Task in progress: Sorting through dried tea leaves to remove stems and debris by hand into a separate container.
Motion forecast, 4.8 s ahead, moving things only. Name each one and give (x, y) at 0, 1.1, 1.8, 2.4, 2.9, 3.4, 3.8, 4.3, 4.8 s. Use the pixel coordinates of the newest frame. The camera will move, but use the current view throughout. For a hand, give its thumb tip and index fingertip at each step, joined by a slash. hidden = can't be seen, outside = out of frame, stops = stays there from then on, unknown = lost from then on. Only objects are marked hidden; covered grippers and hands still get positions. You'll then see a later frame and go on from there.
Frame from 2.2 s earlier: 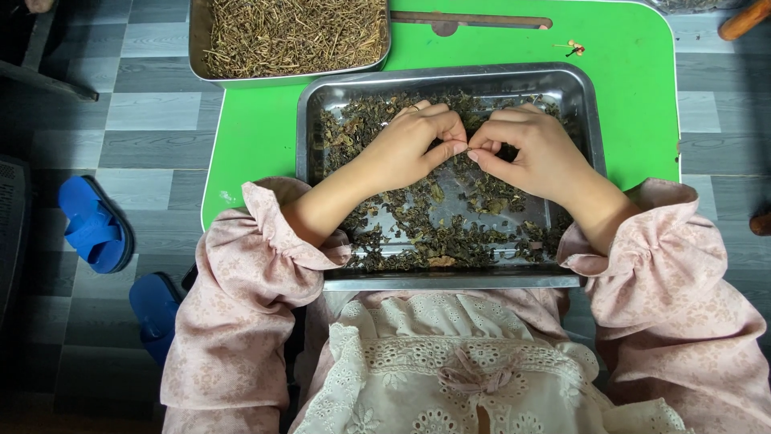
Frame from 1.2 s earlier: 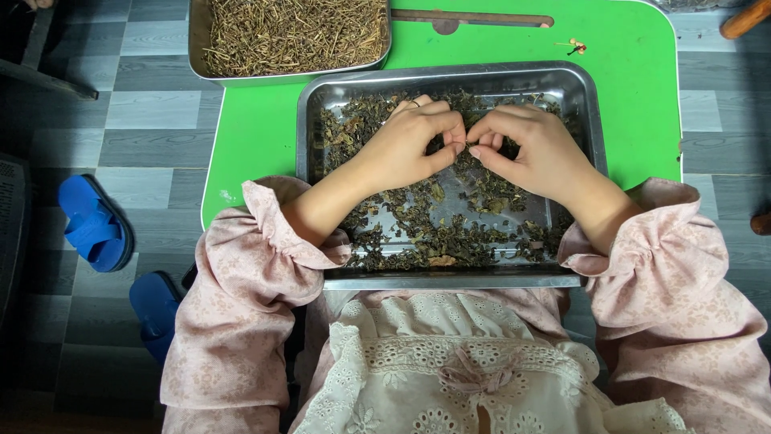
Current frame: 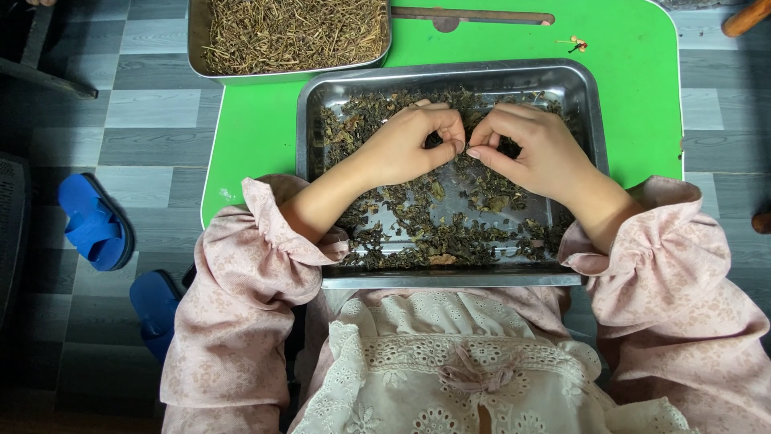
left hand: (455, 145)/(454, 151) (462, 147)/(463, 148) (458, 151)/(460, 150) (436, 134)/(441, 130) (292, 23)/(288, 25) (441, 137)/(456, 114) (439, 133)/(446, 120) (445, 124)/(451, 116) (456, 119)/(445, 119)
right hand: (475, 147)/(474, 146) (477, 140)/(476, 140) (476, 140)/(477, 141) (478, 138)/(474, 126) (473, 153)/(467, 143) (480, 130)/(471, 113) (483, 134)/(475, 125) (472, 127)/(473, 126) (475, 130)/(479, 127)

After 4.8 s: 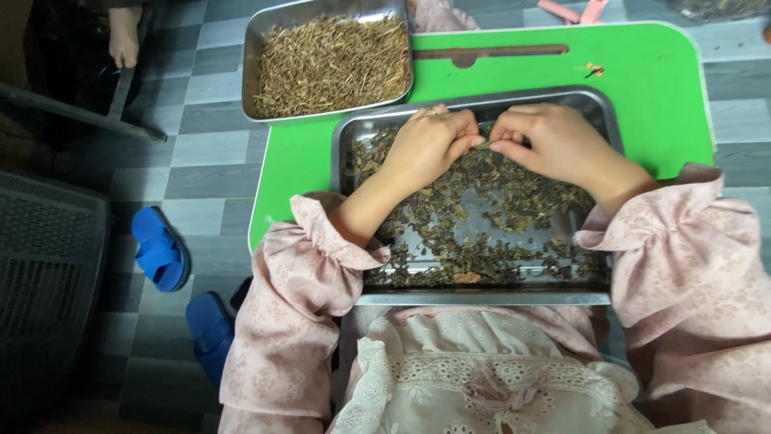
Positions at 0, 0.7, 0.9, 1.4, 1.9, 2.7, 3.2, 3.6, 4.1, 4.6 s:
left hand: (479, 141)/(468, 141) (492, 139)/(478, 150) (489, 139)/(479, 146) (413, 98)/(428, 104) (408, 109)/(423, 115) (474, 136)/(482, 126) (462, 170)/(464, 166) (474, 152)/(472, 148) (467, 181)/(467, 172) (468, 156)/(477, 148)
right hand: (498, 150)/(501, 147) (496, 146)/(500, 149) (496, 139)/(501, 146) (492, 138)/(486, 139) (501, 136)/(496, 138) (502, 138)/(505, 141) (503, 143)/(506, 145) (499, 156)/(498, 155) (492, 170)/(487, 167) (498, 158)/(497, 157)

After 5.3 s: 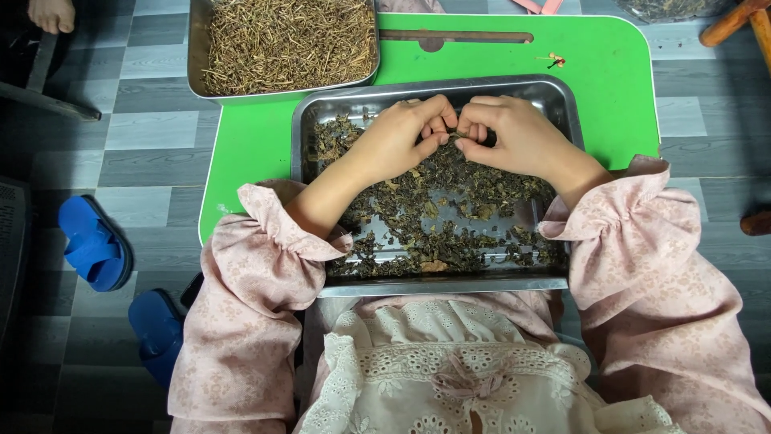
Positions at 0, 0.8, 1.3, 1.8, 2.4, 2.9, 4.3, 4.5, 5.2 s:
tea stem with dark leaf: hidden hidden hidden hidden hidden hidden (455, 131) (458, 128) (475, 108)
left hand: (444, 140)/(450, 131) (427, 124)/(438, 122) (422, 138)/(425, 134) (409, 117)/(400, 115) (450, 141)/(444, 109) (411, 174)/(413, 175) (444, 127)/(442, 136) (447, 123)/(441, 131) (442, 117)/(437, 121)
right hand: (462, 141)/(471, 143) (465, 122)/(473, 129) (457, 153)/(447, 144) (454, 192)/(430, 149) (467, 123)/(462, 116) (469, 122)/(463, 123) (463, 138)/(460, 137) (461, 134)/(457, 131) (474, 109)/(475, 110)

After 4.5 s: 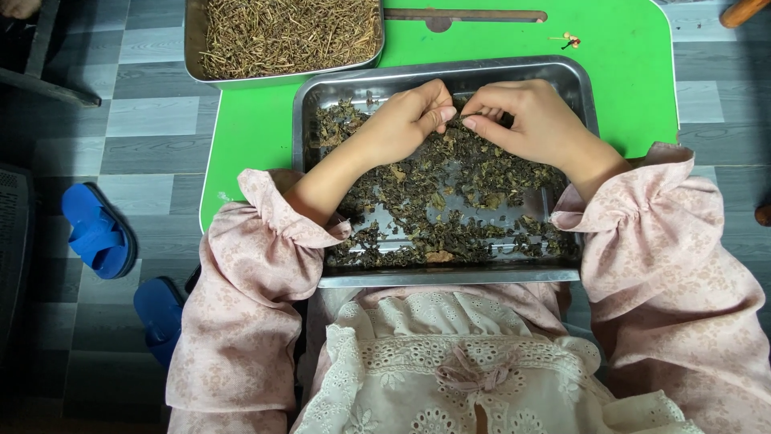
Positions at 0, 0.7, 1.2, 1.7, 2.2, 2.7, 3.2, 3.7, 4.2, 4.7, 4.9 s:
tea stem with dark leaf: (464, 116) (482, 94) (465, 115) (456, 115) (462, 115) (462, 115) (465, 113) (464, 114) (464, 114) hidden hidden
left hand: (452, 110)/(447, 119) (448, 104)/(442, 108) (458, 113)/(448, 116) (447, 103)/(444, 108) (458, 112)/(450, 112) (457, 123)/(451, 130) (454, 118)/(460, 127) (458, 121)/(453, 126) (457, 116)/(456, 115) (394, 59)/(412, 67) (355, 33)/(362, 36)
right hand: (467, 122)/(463, 119) (481, 95)/(482, 96) (469, 119)/(473, 115) (468, 123)/(465, 117) (466, 116)/(468, 117) (467, 114)/(471, 116) (472, 110)/(471, 112) (470, 115)/(469, 113) (481, 106)/(481, 109) (482, 117)/(473, 119) (483, 115)/(473, 119)

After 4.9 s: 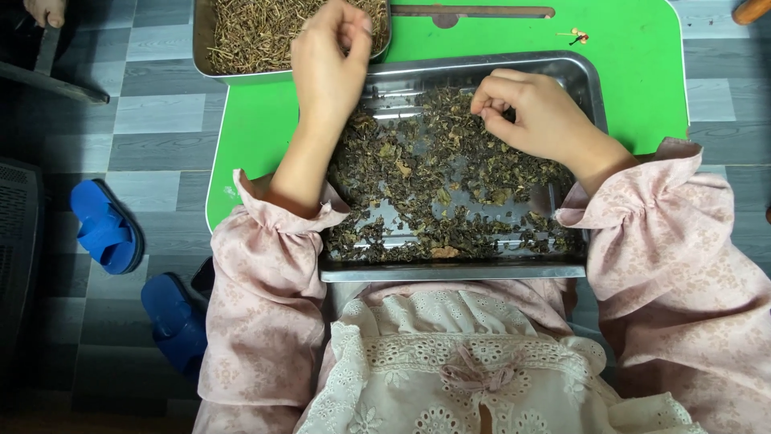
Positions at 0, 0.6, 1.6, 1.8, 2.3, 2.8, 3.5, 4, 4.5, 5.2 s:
left hand: (359, 28)/(366, 31) (379, 56)/(393, 46) (441, 164)/(443, 163) (438, 126)/(448, 122) (457, 174)/(458, 144) (445, 112)/(445, 107) (451, 130)/(443, 121) (442, 127)/(449, 112) (461, 144)/(458, 140) (410, 89)/(411, 81)
right hand: (487, 112)/(477, 115) (483, 117)/(473, 121) (475, 121)/(469, 112) (487, 108)/(469, 99) (481, 125)/(473, 122) (471, 167)/(455, 147) (478, 131)/(466, 114) (477, 138)/(476, 141) (476, 139)/(482, 141) (475, 117)/(476, 115)

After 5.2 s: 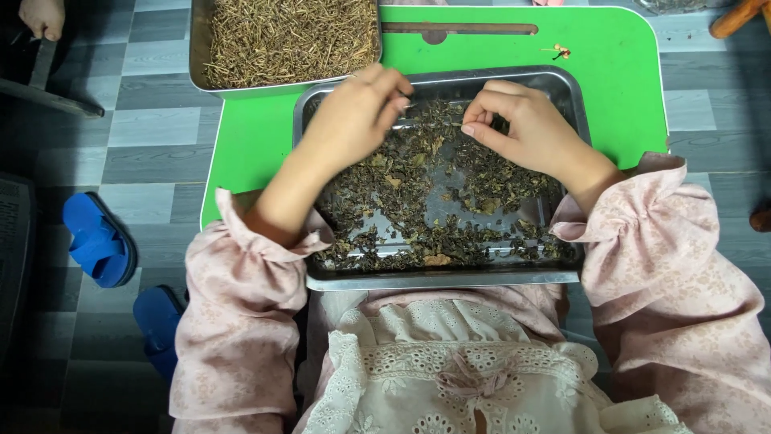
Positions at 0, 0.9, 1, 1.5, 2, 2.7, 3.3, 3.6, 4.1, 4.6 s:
left hand: (403, 102)/(404, 94) (441, 131)/(451, 109) (437, 114)/(448, 101) (427, 136)/(430, 132) (420, 140)/(425, 139) (440, 189)/(442, 153) (419, 127)/(435, 108) (429, 148)/(434, 137) (433, 150)/(443, 134) (437, 184)/(449, 163)
right hand: (466, 128)/(467, 127) (475, 138)/(458, 130) (469, 131)/(455, 123) (461, 190)/(441, 163) (478, 132)/(458, 129) (486, 142)/(479, 137) (468, 181)/(453, 159) (483, 139)/(474, 130) (490, 134)/(476, 106) (507, 155)/(496, 141)

